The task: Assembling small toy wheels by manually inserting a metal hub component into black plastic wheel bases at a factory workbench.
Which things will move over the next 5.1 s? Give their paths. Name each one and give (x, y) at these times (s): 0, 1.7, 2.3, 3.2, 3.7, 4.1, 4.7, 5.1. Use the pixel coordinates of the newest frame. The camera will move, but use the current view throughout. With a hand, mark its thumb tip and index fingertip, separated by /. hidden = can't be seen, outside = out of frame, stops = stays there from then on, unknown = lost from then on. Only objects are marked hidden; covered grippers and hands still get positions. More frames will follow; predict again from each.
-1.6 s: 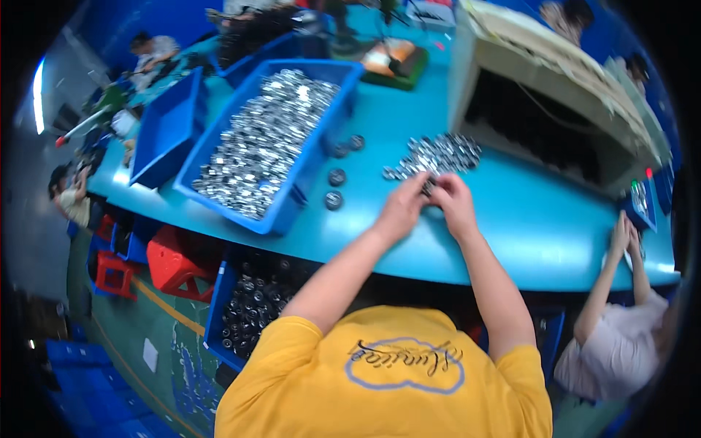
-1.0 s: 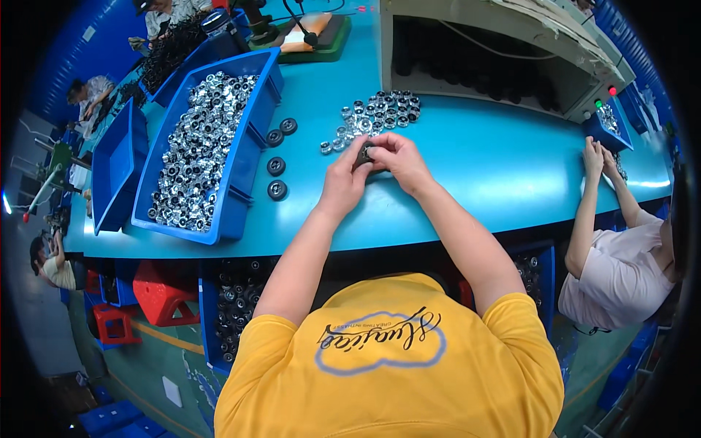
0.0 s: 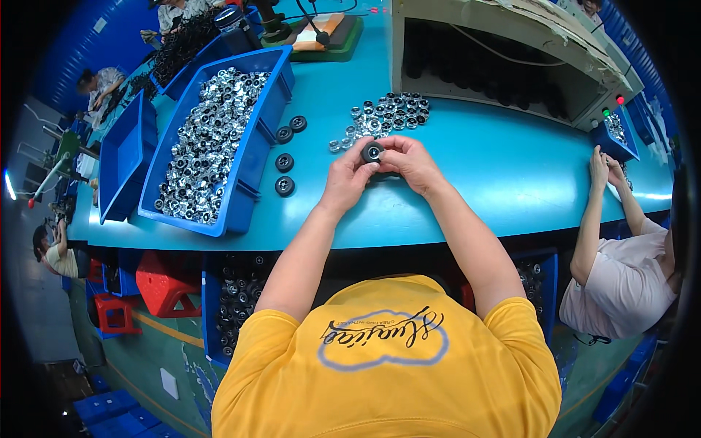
black toy wheel with chrome hub: (372, 152) (302, 165) stops
left hand: (377, 167)/(373, 140) (373, 174)/(384, 168) (375, 172)/(385, 169) (375, 173)/(384, 171) (388, 151)/(386, 134) (371, 144)/(373, 141) (371, 143)/(377, 143) (380, 149)/(379, 139)
right hand: (379, 153)/(375, 147) (403, 53)/(404, 37) (407, 52)/(402, 45) (430, 119)/(436, 111) (400, 126)/(403, 117) (384, 143)/(381, 141) (388, 141)/(386, 150) (390, 138)/(392, 146)

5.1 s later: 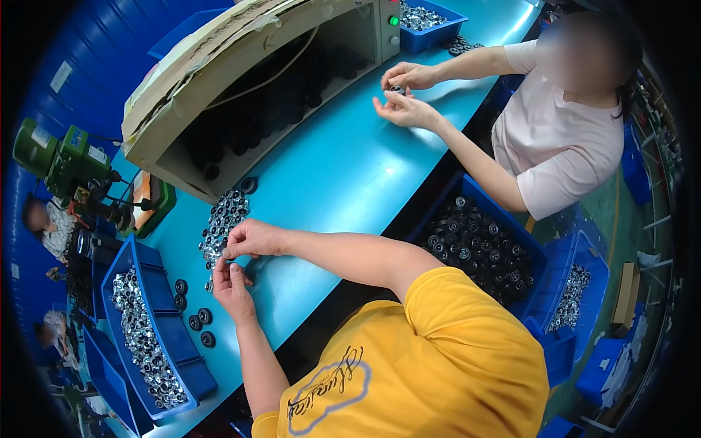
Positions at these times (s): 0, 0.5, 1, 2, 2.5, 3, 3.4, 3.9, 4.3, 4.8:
chrome wheel hub: hidden hidden hidden hidden hidden hidden hidden hidden (244, 205) (233, 228)
right hand: (224, 258)/(234, 258) (228, 266)/(231, 262) (229, 265)/(233, 262) (228, 265)/(232, 261) (226, 264)/(231, 261) (227, 264)/(232, 260) (226, 263)/(230, 260) (230, 232)/(232, 231) (249, 212)/(240, 201) (233, 233)/(229, 222)

